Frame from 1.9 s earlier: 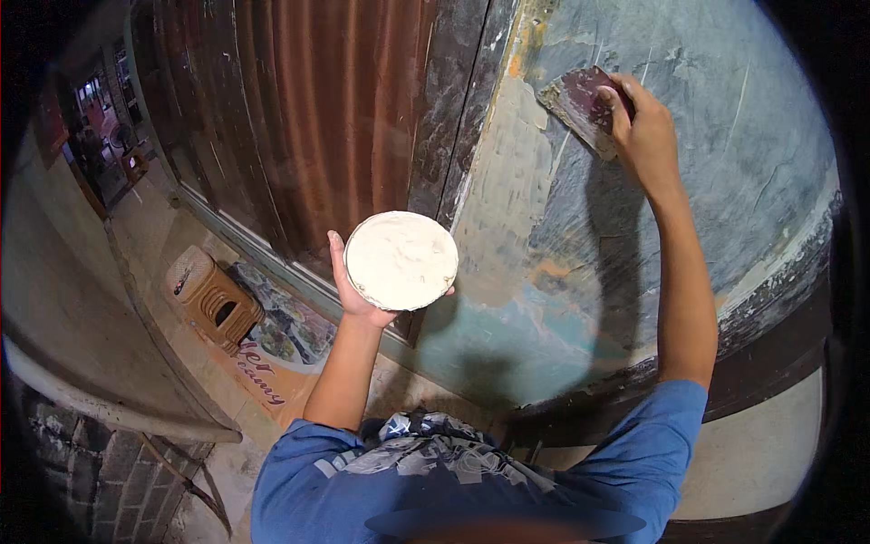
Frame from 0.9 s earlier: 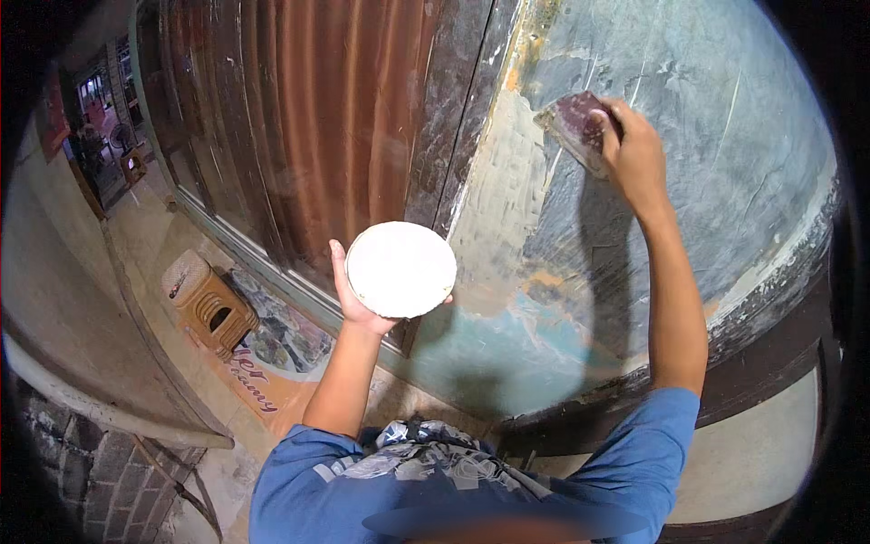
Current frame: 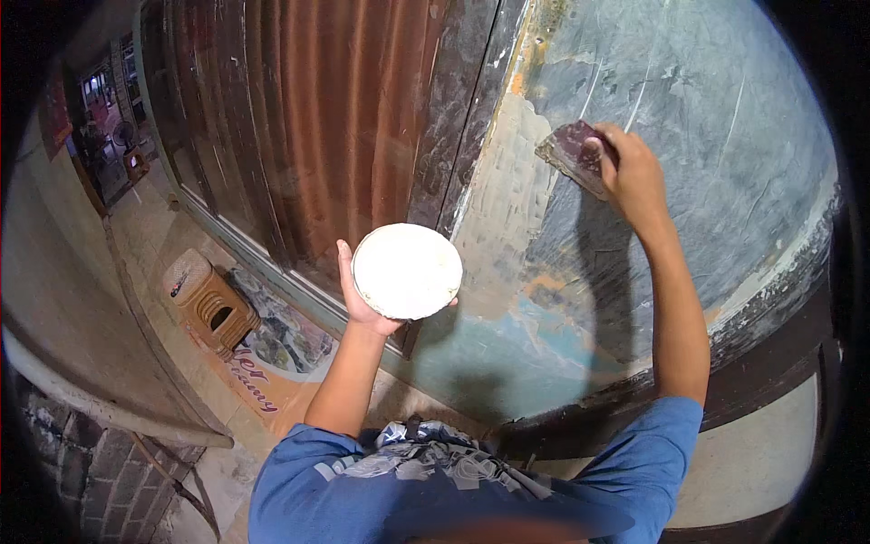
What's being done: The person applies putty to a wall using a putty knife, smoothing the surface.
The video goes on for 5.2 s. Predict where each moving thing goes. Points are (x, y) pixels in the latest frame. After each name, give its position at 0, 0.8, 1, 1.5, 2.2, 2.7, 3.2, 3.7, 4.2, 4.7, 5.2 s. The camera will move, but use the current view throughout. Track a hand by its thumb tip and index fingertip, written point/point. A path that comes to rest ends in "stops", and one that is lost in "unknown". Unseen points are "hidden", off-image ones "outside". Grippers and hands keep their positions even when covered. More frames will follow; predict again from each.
round tub of white putty: (406, 272) (404, 273) (404, 273) (412, 282) (464, 315) (486, 343) (497, 343) (464, 312) (451, 287) (442, 278) (440, 276)
maroon putty scraper: (576, 155) (587, 155) (595, 154) (568, 207) (553, 309) (572, 321) (575, 318) (608, 176) (593, 152) (580, 170) (591, 162)
left hand: (336, 242)/(409, 227) (336, 242)/(403, 228) (334, 244)/(400, 228) (345, 250)/(417, 236) (395, 271)/(473, 266) (416, 302)/(498, 294) (425, 305)/(504, 295) (391, 276)/(471, 263) (379, 253)/(454, 242) (373, 244)/(444, 233) (370, 243)/(442, 232)
right hand: (597, 138)/(599, 124) (608, 139)/(610, 130) (615, 138)/(614, 127) (595, 185)/(595, 182) (570, 279)/(561, 279) (579, 294)/(570, 297) (587, 293)/(572, 291) (634, 164)/(629, 153) (607, 133)/(609, 125) (601, 146)/(603, 138) (605, 151)/(607, 142)

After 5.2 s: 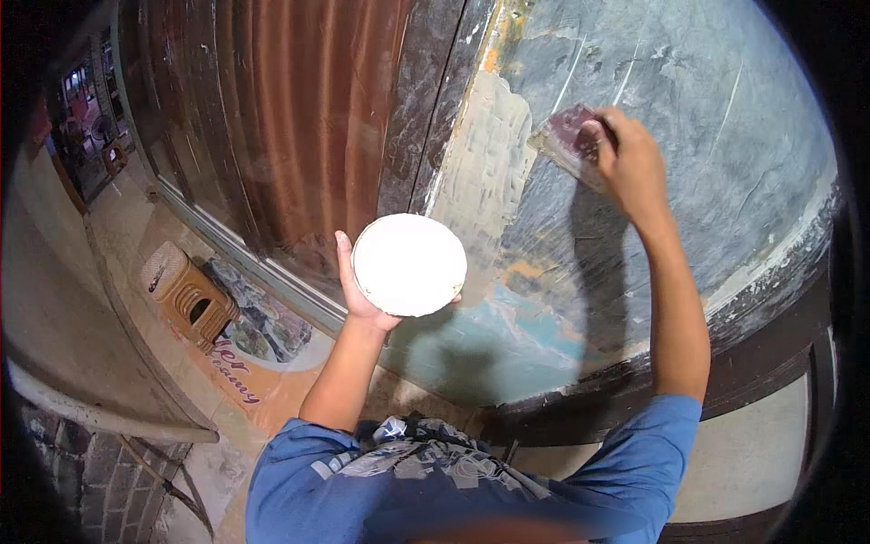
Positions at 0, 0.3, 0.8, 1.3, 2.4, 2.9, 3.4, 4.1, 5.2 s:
round tub of white putty: (409, 265) (405, 265) (397, 268) (396, 268) (415, 274) (424, 280) (442, 270) (419, 259) (402, 263)
maroon putty scraper: (571, 144) (560, 160) (571, 151) (560, 162) (513, 241) (527, 251) (557, 167) (578, 120) (578, 118)
left hand: (335, 233)/(411, 218) (329, 235)/(403, 218) (321, 240)/(395, 221) (319, 241)/(395, 220) (334, 239)/(418, 222) (344, 243)/(436, 228) (359, 233)/(447, 219) (343, 228)/(419, 209) (325, 237)/(398, 217)
right hand: (587, 133)/(589, 124) (578, 145)/(583, 136) (589, 137)/(592, 127) (581, 141)/(584, 132) (525, 202)/(519, 196) (538, 217)/(531, 208) (583, 145)/(579, 136) (596, 101)/(597, 86) (595, 97)/(596, 83)

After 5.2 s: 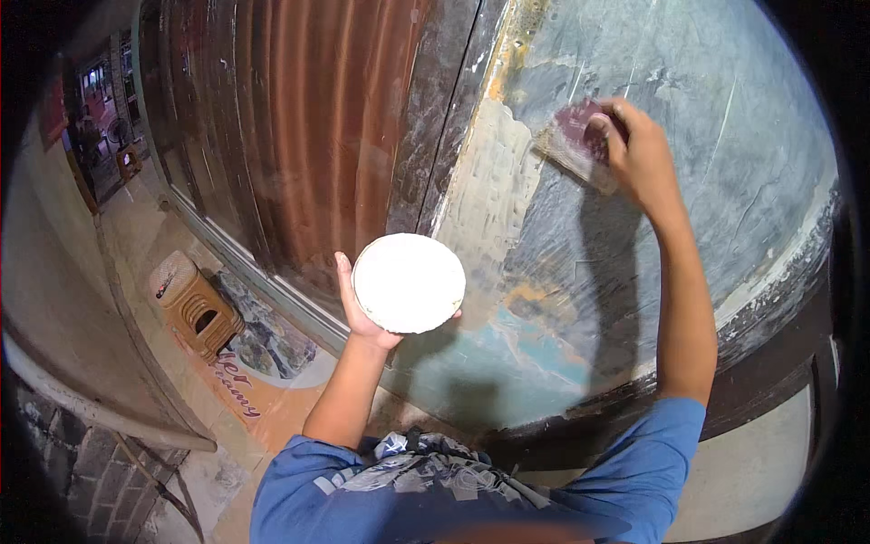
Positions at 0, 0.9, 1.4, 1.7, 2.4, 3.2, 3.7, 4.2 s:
round tub of white putty: (408, 283) (402, 289) (407, 290) (421, 309) (444, 352) (463, 365) (471, 365) (438, 344)
maroon putty scraper: (579, 143) (573, 158) (602, 132) (524, 296) (519, 356) (535, 387) (549, 374) (578, 351)
left hand: (335, 254)/(406, 238) (328, 261)/(401, 244) (331, 261)/(405, 243) (349, 273)/(425, 262) (375, 318)/(444, 305) (399, 334)/(465, 322) (406, 330)/(478, 322) (368, 316)/(440, 295)
right hand: (595, 122)/(596, 109) (594, 136)/(597, 124) (618, 116)/(617, 109) (552, 258)/(550, 244) (536, 340)/(532, 332) (565, 359)/(559, 370) (577, 358)/(570, 361) (584, 338)/(572, 331)

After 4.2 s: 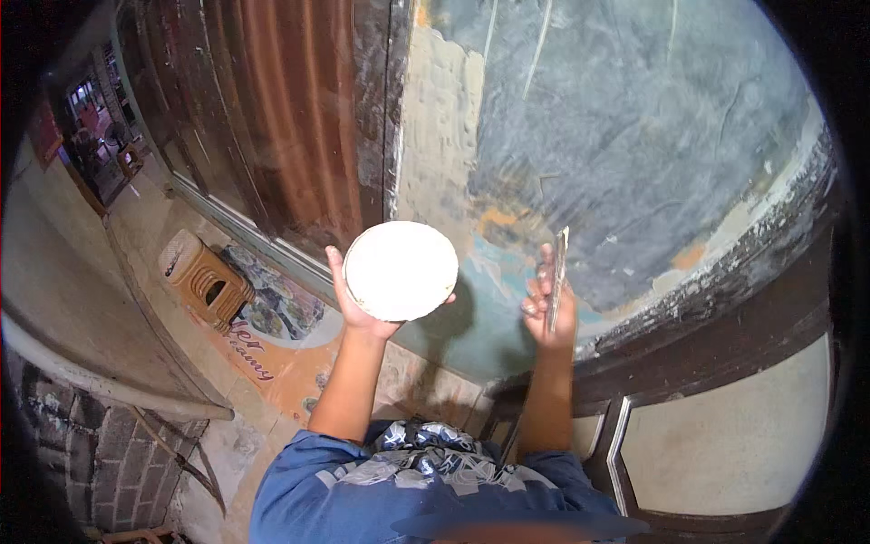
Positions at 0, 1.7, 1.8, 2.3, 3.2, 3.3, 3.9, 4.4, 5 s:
round tub of white putty: (400, 272) (332, 221) (333, 221) (334, 222) (328, 228) (326, 228) (335, 232) (340, 233) (347, 228)
maroon putty scraper: (557, 280) (530, 42) (533, 32) (526, 47) (527, 32) (527, 38) (538, 40) (541, 36) (515, 58)
left hand: (328, 248)/(398, 223) (266, 217)/(323, 184) (269, 216)/(325, 182) (269, 214)/(326, 182) (265, 220)/(320, 188) (264, 223)/(318, 190) (271, 224)/(326, 191) (273, 222)/(334, 191) (281, 212)/(342, 185)
right hand: (564, 266)/(548, 258) (544, 19)/(545, 13) (549, 8)/(548, 3) (540, 16)/(545, 12) (539, 6)/(545, 3) (540, 13)/(544, 8) (553, 11)/(555, 8) (556, 9)/(558, 6) (530, 31)/(536, 26)

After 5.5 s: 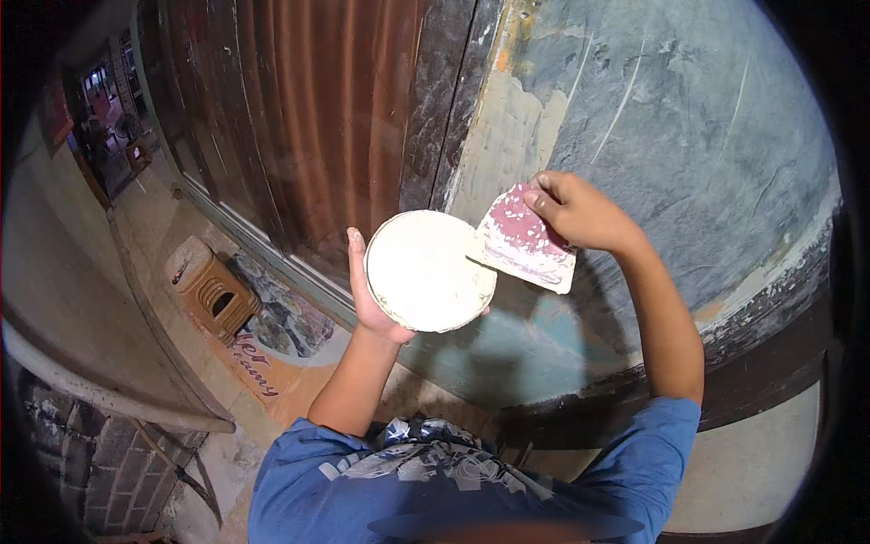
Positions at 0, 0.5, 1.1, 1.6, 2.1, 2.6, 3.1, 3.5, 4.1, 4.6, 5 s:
round tub of white putty: (430, 271) (430, 268) (439, 254) (434, 247) (430, 251) (409, 261) (384, 261) (378, 263) (368, 263) stops
maroon putty scraper: (525, 238) (538, 228) (536, 198) (534, 184) (589, 85) (585, 83) (586, 101) (589, 100) (584, 99) (594, 80) (603, 80)
left hand: (349, 231)/(433, 217) (347, 228)/(434, 213) (358, 213)/(445, 196) (350, 208)/(440, 189) (349, 215)/(436, 197) (329, 228)/(408, 208) (311, 230)/(386, 211) (306, 232)/(377, 214) (299, 234)/(366, 216) stops
right hand: (528, 191)/(539, 204) (540, 184)/(547, 203) (553, 167)/(556, 165) (552, 170)/(547, 153) (616, 62)/(614, 57) (603, 60)/(608, 51) (611, 70)/(617, 61) (607, 71)/(614, 64) (603, 70)/(610, 64) (613, 59)/(617, 52) (620, 61)/(625, 53)

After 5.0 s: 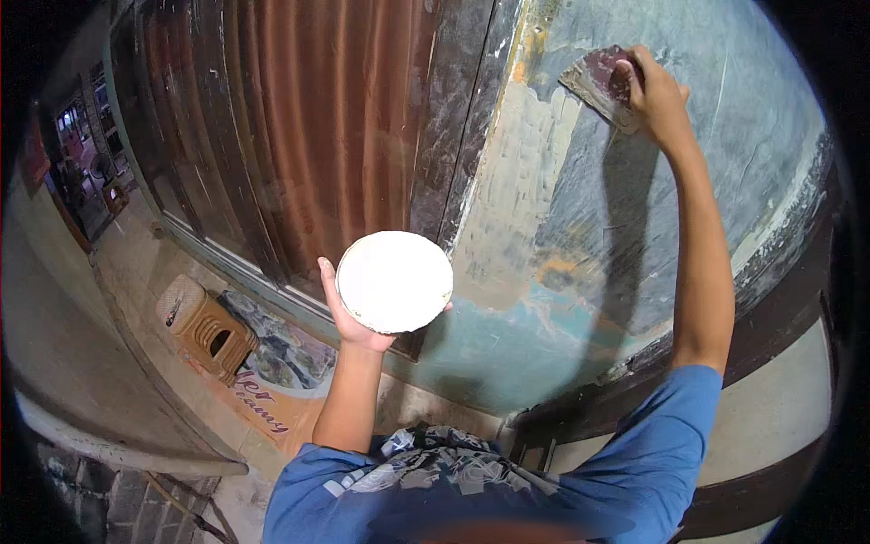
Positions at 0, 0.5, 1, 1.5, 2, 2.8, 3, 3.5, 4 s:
round tub of white putty: (394, 282) (385, 290) (391, 292) (415, 309) (411, 320) (459, 328) (469, 336) (457, 361) (450, 378)
maroon putty scraper: (601, 86) (593, 109) (593, 126) (518, 280) (514, 320) (552, 290) (556, 295) (520, 329) (493, 369)
left hand: (318, 261)/(387, 233) (309, 269)/(377, 241) (315, 271)/(386, 245) (343, 280)/(409, 260) (344, 293)/(406, 275) (387, 305)/(458, 285) (397, 314)/(465, 291) (400, 347)/(449, 329) (399, 371)/(441, 351)
right hand: (616, 68)/(618, 60) (612, 86)/(614, 79) (612, 97)/(613, 89) (540, 244)/(534, 248) (522, 300)/(516, 300) (573, 288)/(567, 280) (580, 288)/(571, 280) (533, 327)/(526, 323) (506, 356)/(497, 350)

